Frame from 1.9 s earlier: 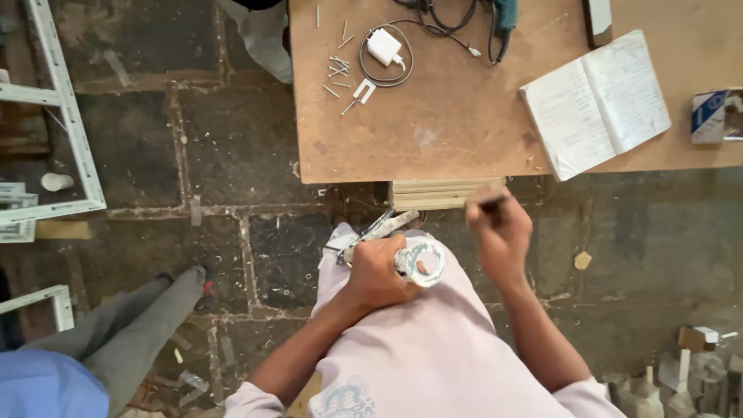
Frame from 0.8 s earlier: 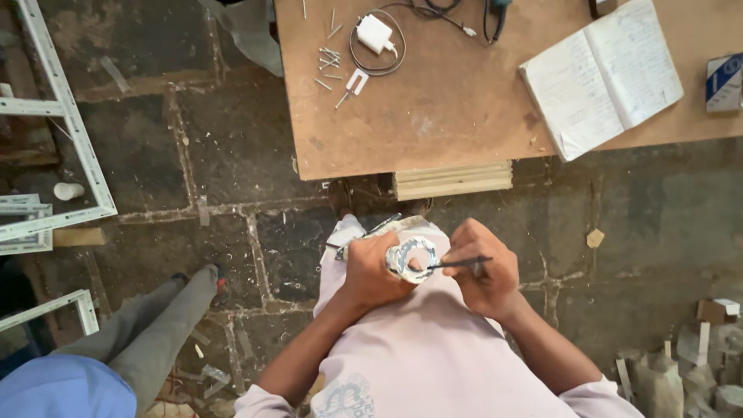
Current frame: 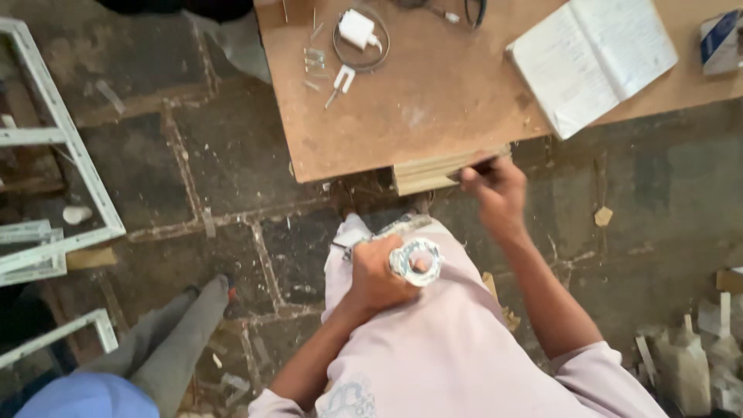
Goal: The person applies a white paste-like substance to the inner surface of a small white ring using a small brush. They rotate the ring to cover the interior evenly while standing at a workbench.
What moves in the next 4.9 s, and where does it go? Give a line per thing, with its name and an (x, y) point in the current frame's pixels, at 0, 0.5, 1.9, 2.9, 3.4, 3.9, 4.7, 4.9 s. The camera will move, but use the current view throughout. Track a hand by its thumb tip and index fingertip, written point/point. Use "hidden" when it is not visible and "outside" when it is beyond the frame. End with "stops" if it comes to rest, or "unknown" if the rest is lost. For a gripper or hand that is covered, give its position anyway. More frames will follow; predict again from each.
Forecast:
sealant-crusted metal caulking gun: (399, 254) (403, 265) (421, 273) (401, 253) (404, 254) (406, 253) stops
small dark scraper blade: (478, 166) (461, 255) (430, 172) (461, 211) (437, 220) (434, 223) (433, 215) (431, 211)
left hand: (424, 264)/(402, 263) (432, 286)/(408, 273) (441, 288)/(420, 278) (429, 265)/(416, 238) (431, 265)/(416, 244) (428, 264)/(407, 251) (429, 264)/(411, 249) (428, 264)/(413, 248)
right hand: (458, 180)/(460, 181) (442, 260)/(454, 254) (422, 187)/(427, 186) (445, 219)/(450, 215) (428, 243)/(433, 235) (427, 248)/(431, 240) (425, 227)/(435, 236) (426, 221)/(437, 237)

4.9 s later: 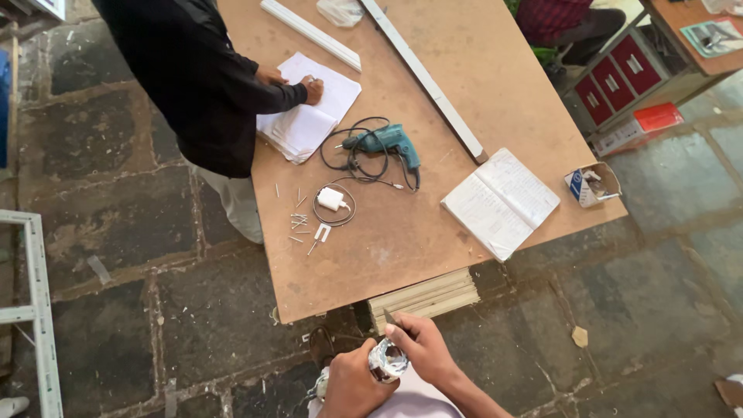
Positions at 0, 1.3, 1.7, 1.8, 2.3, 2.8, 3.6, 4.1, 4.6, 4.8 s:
sealant-crusted metal caulking gun: (377, 358) (377, 346) (381, 349) (381, 350) (390, 359) (395, 361) (343, 343) (350, 341) (347, 342) (344, 347)
small dark scraper blade: (391, 319) (421, 322) (406, 332) (407, 332) (416, 339) (428, 345) (427, 343) (423, 327) (415, 343) (413, 338)
left hand: (396, 369)/(380, 355) (396, 363)/(380, 336) (403, 356)/(380, 340) (403, 359)/(379, 343) (401, 380)/(393, 356) (408, 377)/(397, 354) (390, 343)/(381, 336) (388, 340)/(376, 340) (385, 338)/(370, 339) (378, 335)/(364, 336)
right hand: (388, 329)/(401, 343) (429, 331)/(420, 311) (430, 334)/(414, 314) (434, 336)/(418, 316) (419, 315)/(414, 313) (458, 349)/(433, 334) (426, 346)/(427, 344) (418, 324)/(421, 322) (414, 342)/(416, 342) (416, 340)/(415, 340)

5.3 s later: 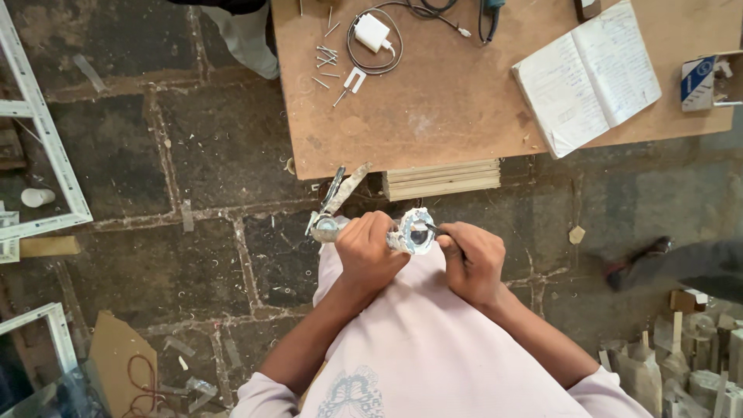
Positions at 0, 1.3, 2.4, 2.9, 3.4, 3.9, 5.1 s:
sealant-crusted metal caulking gun: (360, 231) (403, 216) (399, 237) (401, 228) (405, 228) (401, 228) (419, 216)
small dark scraper blade: (440, 232) (448, 224) (443, 251) (454, 233) (464, 235) (450, 239) (469, 229)
left hand: (405, 235)/(388, 234) (428, 229)/(405, 209) (420, 243)/(423, 225) (429, 235)/(425, 213) (436, 239)/(432, 218) (433, 234)/(427, 217) (443, 227)/(448, 208)
right hand: (438, 234)/(442, 230) (452, 225)/(444, 225) (436, 257)/(437, 255) (456, 233)/(454, 229) (460, 235)/(459, 230) (448, 239)/(450, 237) (470, 227)/(471, 224)

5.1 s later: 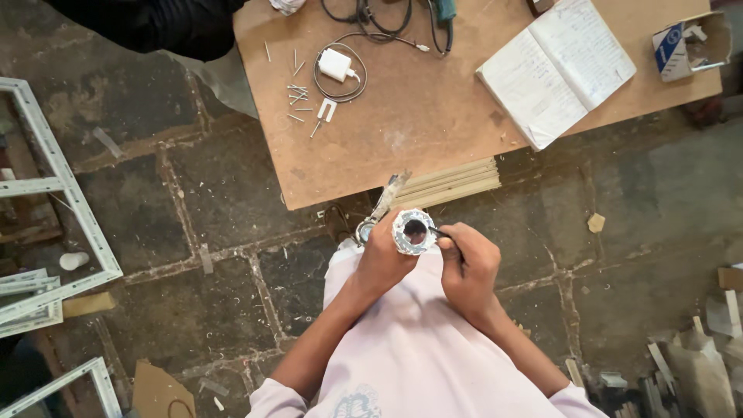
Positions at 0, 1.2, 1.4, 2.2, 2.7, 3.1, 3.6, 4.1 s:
sealant-crusted metal caulking gun: (396, 229) (388, 227) (383, 229) (382, 217) (377, 232) (371, 229) (396, 230) (402, 225)
small dark scraper blade: (442, 235) (418, 251) (414, 254) (374, 292) (424, 235) (410, 270) (413, 200) (402, 206)
left hand: (421, 236)/(421, 217) (410, 230)/(408, 212) (408, 227)/(406, 214) (403, 230)/(398, 209) (409, 231)/(399, 219) (393, 224)/(382, 210) (417, 269)/(383, 205) (391, 226)/(394, 216)
right hand: (442, 233)/(443, 230) (415, 283)/(406, 276) (434, 247)/(428, 244) (412, 300)/(397, 297) (414, 240)/(430, 234) (398, 271)/(412, 267) (408, 185)/(405, 194) (395, 202)/(391, 203)

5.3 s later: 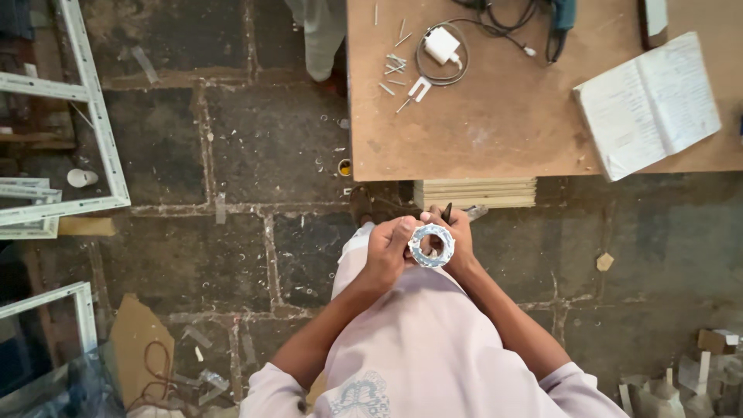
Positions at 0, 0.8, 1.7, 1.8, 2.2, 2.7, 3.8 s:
sealant-crusted metal caulking gun: (432, 240) (432, 259) (428, 231) (413, 238) (479, 272) (584, 275) (617, 273)
small dark scraper blade: (447, 212) (445, 231) (513, 204) (508, 198) (486, 174) stops
left hand: (405, 218)/(418, 243) (418, 274)/(401, 268) (451, 271)/(442, 254) (438, 272)/(431, 256) (497, 306)/(497, 276) (602, 296)/(593, 260) (575, 266)/(581, 252)
right hand: (423, 212)/(435, 230) (425, 228)/(436, 250) (505, 153)/(493, 149) (509, 154)/(512, 144) (534, 340)/(521, 312) outside/(588, 410) (648, 319)/(655, 299)

